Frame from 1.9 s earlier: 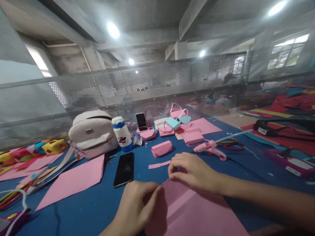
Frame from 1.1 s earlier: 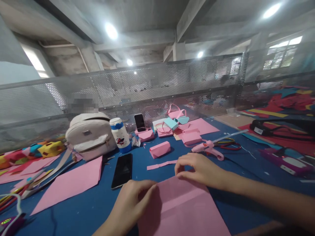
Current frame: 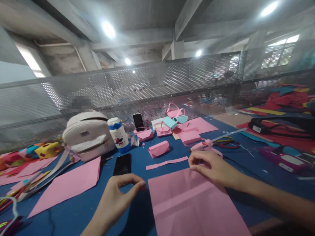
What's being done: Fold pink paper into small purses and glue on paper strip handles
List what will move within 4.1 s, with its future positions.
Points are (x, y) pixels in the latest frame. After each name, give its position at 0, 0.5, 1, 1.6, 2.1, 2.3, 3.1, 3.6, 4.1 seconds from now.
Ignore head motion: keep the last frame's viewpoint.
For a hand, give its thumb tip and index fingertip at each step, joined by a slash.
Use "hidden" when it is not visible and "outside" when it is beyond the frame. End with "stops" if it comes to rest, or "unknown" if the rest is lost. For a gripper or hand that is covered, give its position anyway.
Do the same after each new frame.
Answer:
large pink paper sheet: (191, 205) (166, 205) (152, 208) (158, 198) (158, 197) (159, 198) (159, 197) (155, 198) (156, 196)
left hand: (145, 180)/(143, 190) (156, 166)/(153, 173) (164, 185)/(160, 189) (168, 179)/(159, 186) (168, 176)/(160, 186) (168, 176)/(160, 186) (167, 174)/(162, 185) (167, 178)/(157, 180) (165, 173)/(155, 178)
right hand: (190, 166)/(194, 170) (180, 178)/(186, 179) (167, 189)/(163, 187) (163, 178)/(170, 184) (164, 174)/(170, 184) (164, 173)/(171, 183) (164, 172)/(170, 176) (165, 177)/(173, 173) (166, 177)/(172, 174)

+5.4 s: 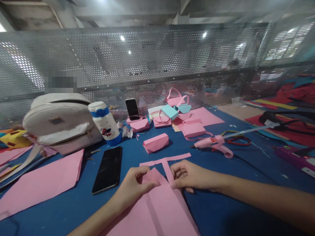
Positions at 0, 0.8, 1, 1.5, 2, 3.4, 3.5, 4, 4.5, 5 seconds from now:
large pink paper sheet: (150, 212) (150, 211) (150, 209) (150, 209) (148, 209) (145, 209) (145, 209) (145, 208) (143, 207) (143, 207)
narrow pink paper strip: (168, 173) (170, 173) (167, 174) (167, 173) (167, 173) (169, 178) (169, 178) (167, 178) (168, 180) (168, 181)
left hand: (159, 180)/(149, 185) (155, 176)/(140, 182) (154, 175)/(142, 182) (153, 174)/(140, 181) (151, 173)/(136, 179) (148, 172)/(133, 179) (148, 172)/(133, 179) (145, 171)/(131, 177) (142, 170)/(125, 176) (141, 169)/(125, 175)
right hand: (169, 191)/(174, 185) (170, 191)/(172, 188) (170, 195)/(175, 187) (171, 197)/(177, 190) (170, 195)/(175, 190) (171, 202)/(174, 200) (172, 202)/(175, 199) (173, 204)/(176, 198) (171, 199)/(177, 195) (173, 204)/(177, 198)

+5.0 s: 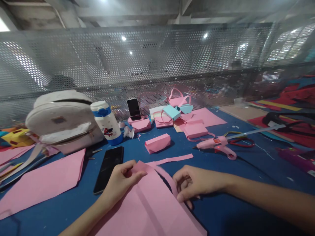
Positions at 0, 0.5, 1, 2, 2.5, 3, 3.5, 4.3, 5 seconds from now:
large pink paper sheet: (145, 208) (145, 208) (145, 207) (141, 206) (141, 205) (140, 206) (139, 205) stops
left hand: (143, 170)/(127, 176) (143, 170)/(126, 175) (141, 169)/(125, 175) (139, 167)/(122, 173) (138, 166)/(122, 174) (137, 165)/(121, 173) (136, 165)/(121, 172) stops
right hand: (177, 205)/(180, 200) (179, 206)/(182, 198) (181, 210)/(185, 199) (176, 204)/(181, 198) (175, 199)/(175, 192) (175, 201)/(180, 194) (177, 207)/(180, 192) (178, 207)/(179, 195) (181, 210)/(179, 194)

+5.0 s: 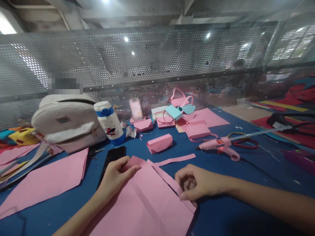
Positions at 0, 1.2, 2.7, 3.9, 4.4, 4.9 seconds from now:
large pink paper sheet: (139, 205) hidden (86, 208) stops
narrow pink paper strip: (173, 184) (175, 196) (179, 186) (171, 195) (178, 190) (181, 194)
right hand: (184, 211)/(181, 195) (185, 199)/(200, 202) (207, 173)/(209, 179) (199, 189)/(190, 187) (208, 175)/(201, 174) (205, 176)/(208, 181)

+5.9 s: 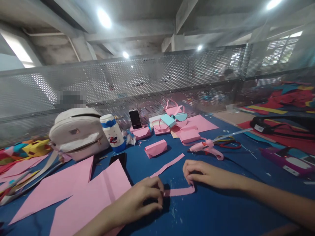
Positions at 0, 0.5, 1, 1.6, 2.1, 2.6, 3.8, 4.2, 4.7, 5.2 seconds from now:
narrow pink paper strip: (178, 192) (172, 196) (171, 178) (172, 181) (169, 180) (170, 174) (171, 173) (173, 171) (171, 175) (170, 174)
left hand: (160, 205)/(164, 212) (149, 195)/(151, 193) (163, 168)/(153, 179) (165, 176)/(169, 169) (165, 172)/(166, 165) (172, 178)/(168, 180) (172, 173)/(168, 174) (170, 174)/(168, 177) (175, 175)/(166, 174) (174, 173)/(169, 178)
right hand: (186, 177)/(192, 186) (187, 185)/(188, 192) (172, 165)/(174, 171) (168, 180)/(171, 178) (172, 181)/(173, 182) (175, 179)/(176, 179) (172, 172)/(175, 173) (173, 167)/(178, 173) (171, 178)/(172, 179) (174, 172)/(177, 174)

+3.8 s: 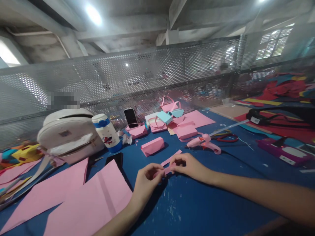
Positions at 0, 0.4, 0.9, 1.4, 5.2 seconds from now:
narrow pink paper strip: (167, 170) (169, 169) (168, 173) (167, 172) (172, 188)
right hand: (169, 169)/(172, 170) (169, 164)/(175, 170) (168, 175)/(169, 176) (171, 170)/(174, 171) (176, 184)/(175, 186)

